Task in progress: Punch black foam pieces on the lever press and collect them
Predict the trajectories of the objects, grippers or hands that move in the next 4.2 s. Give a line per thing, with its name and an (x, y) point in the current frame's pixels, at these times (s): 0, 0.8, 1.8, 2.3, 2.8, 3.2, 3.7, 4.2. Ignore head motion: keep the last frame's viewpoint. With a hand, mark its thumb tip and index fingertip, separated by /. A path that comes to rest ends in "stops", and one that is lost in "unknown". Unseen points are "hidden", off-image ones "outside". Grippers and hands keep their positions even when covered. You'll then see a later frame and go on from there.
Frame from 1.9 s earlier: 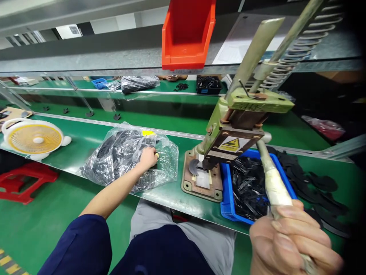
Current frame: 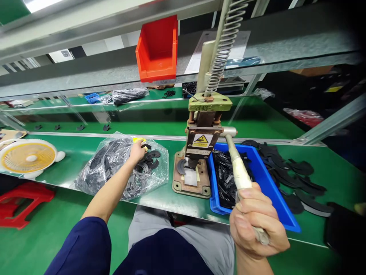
tape-wrapped press lever: hidden (242, 174) hidden hidden (255, 171) (310, 135) stops
curved black foam piece: (181, 167) (181, 167) (181, 167) (181, 167) (182, 170) (178, 171) (181, 190) (188, 196)
curved black foam piece: (146, 147) (181, 163) (188, 164) (187, 165) (184, 163) (177, 167) (178, 187) (187, 194)
left hand: (145, 149)/(146, 142) (181, 163)/(175, 159) (186, 167)/(185, 162) (187, 169)/(189, 164) (185, 168)/(182, 165) (182, 172)/(177, 168) (180, 189)/(184, 190) (183, 195)/(188, 193)

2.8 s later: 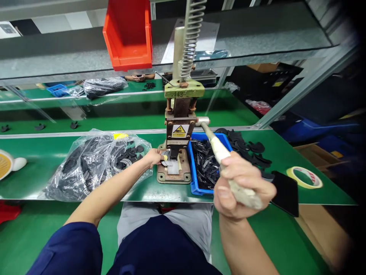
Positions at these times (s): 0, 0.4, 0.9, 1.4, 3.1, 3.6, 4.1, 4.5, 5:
tape-wrapped press lever: (222, 154) (249, 120) stops
curved black foam piece: (165, 162) (160, 163) (162, 180) (168, 185) (99, 121) (97, 123) (94, 125) stops
curved black foam piece: (166, 155) (156, 160) (156, 179) (162, 184) (97, 120) (96, 122) (94, 125) stops
left hand: (167, 159)/(165, 157) (164, 163)/(159, 160) (162, 180)/(166, 180) (164, 185)/(169, 182) (104, 128)/(104, 126) unknown
right hand: (222, 181)/(240, 172) (198, 158)/(200, 150) (164, 184)/(162, 187) (169, 190)/(167, 193) unknown

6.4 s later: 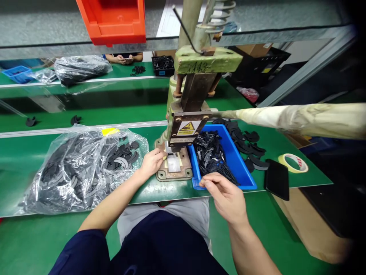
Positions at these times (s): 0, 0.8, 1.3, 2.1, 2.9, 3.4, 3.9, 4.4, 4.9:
tape-wrapped press lever: (283, 118) (227, 156) (224, 155) (228, 157) (230, 155) (231, 154) (228, 155) (225, 158) (224, 157)
curved black foam piece: hidden hidden (126, 157) (158, 160) (164, 158) stops
left hand: (163, 156)/(167, 156) (162, 160)/(170, 157) (117, 164)/(125, 161) (154, 162)/(157, 157) (170, 157)/(165, 154) (165, 157)/(163, 152) (168, 157)/(165, 154) (164, 154)/(161, 153) (136, 149)/(136, 148)
right hand: (206, 182)/(202, 181) (238, 206)/(240, 197) (229, 197)/(235, 198) (226, 194)/(232, 196) (227, 194)/(233, 196) (228, 196)/(233, 198) (224, 192)/(232, 197) stops

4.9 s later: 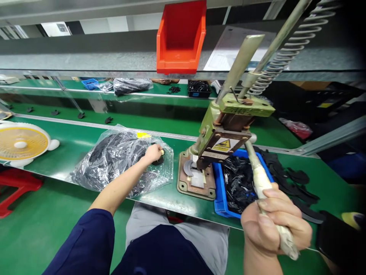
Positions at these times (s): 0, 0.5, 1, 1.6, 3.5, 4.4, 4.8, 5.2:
tape-wrapped press lever: (262, 180) (259, 180) (258, 180) (256, 177) (256, 180) (348, 149) stops
curved black foam piece: (188, 167) (188, 167) (188, 167) (188, 167) (188, 167) (187, 167) (189, 177) (199, 198)
curved black foam piece: (158, 157) (157, 157) (161, 159) (192, 164) (193, 166) (188, 164) (190, 175) (200, 197)
left hand: (163, 154)/(163, 153) (156, 153)/(160, 149) (159, 153)/(164, 154) (193, 168)/(191, 162) (194, 169)/(195, 165) (193, 170)/(187, 163) (194, 182)/(191, 171) (188, 199)/(193, 204)
right hand: (259, 213)/(268, 223) (258, 211)/(267, 221) (257, 211)/(267, 221) (254, 212)/(269, 221) (256, 211)/(269, 222) (260, 173)/(288, 157) (196, 185)/(193, 179) (204, 196)/(198, 188)

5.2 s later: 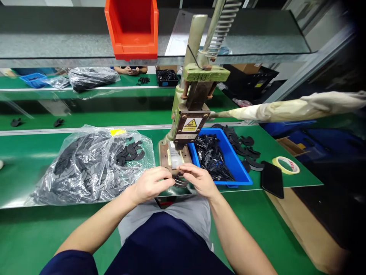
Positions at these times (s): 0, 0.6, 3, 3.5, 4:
curved black foam piece: (178, 179) (176, 191) (88, 123) stops
curved black foam piece: (178, 177) (176, 189) (88, 123) stops
left hand: (169, 183)/(174, 185) (168, 192)/(175, 195) (184, 194)/(188, 195) (176, 187)/(180, 185) (173, 188)/(177, 188)
right hand: (182, 175)/(176, 170) (175, 184)/(169, 185) unknown

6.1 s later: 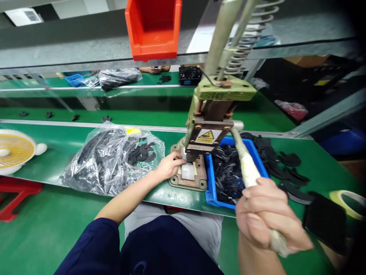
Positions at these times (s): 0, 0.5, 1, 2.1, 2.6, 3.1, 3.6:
curved black foam piece: hidden (150, 156) (148, 150) (180, 164) stops
left hand: (178, 164)/(185, 163) (148, 162)/(149, 159) (146, 155)/(147, 155) (181, 163)/(177, 159) (177, 162)/(177, 161) (181, 163)/(178, 161) (180, 158)/(176, 159)
right hand: (251, 210)/(257, 219) (243, 214)/(253, 221) (240, 214)/(249, 221) (243, 209)/(250, 222) (243, 212)/(253, 226) (240, 212)/(249, 224) (245, 211)/(252, 225)

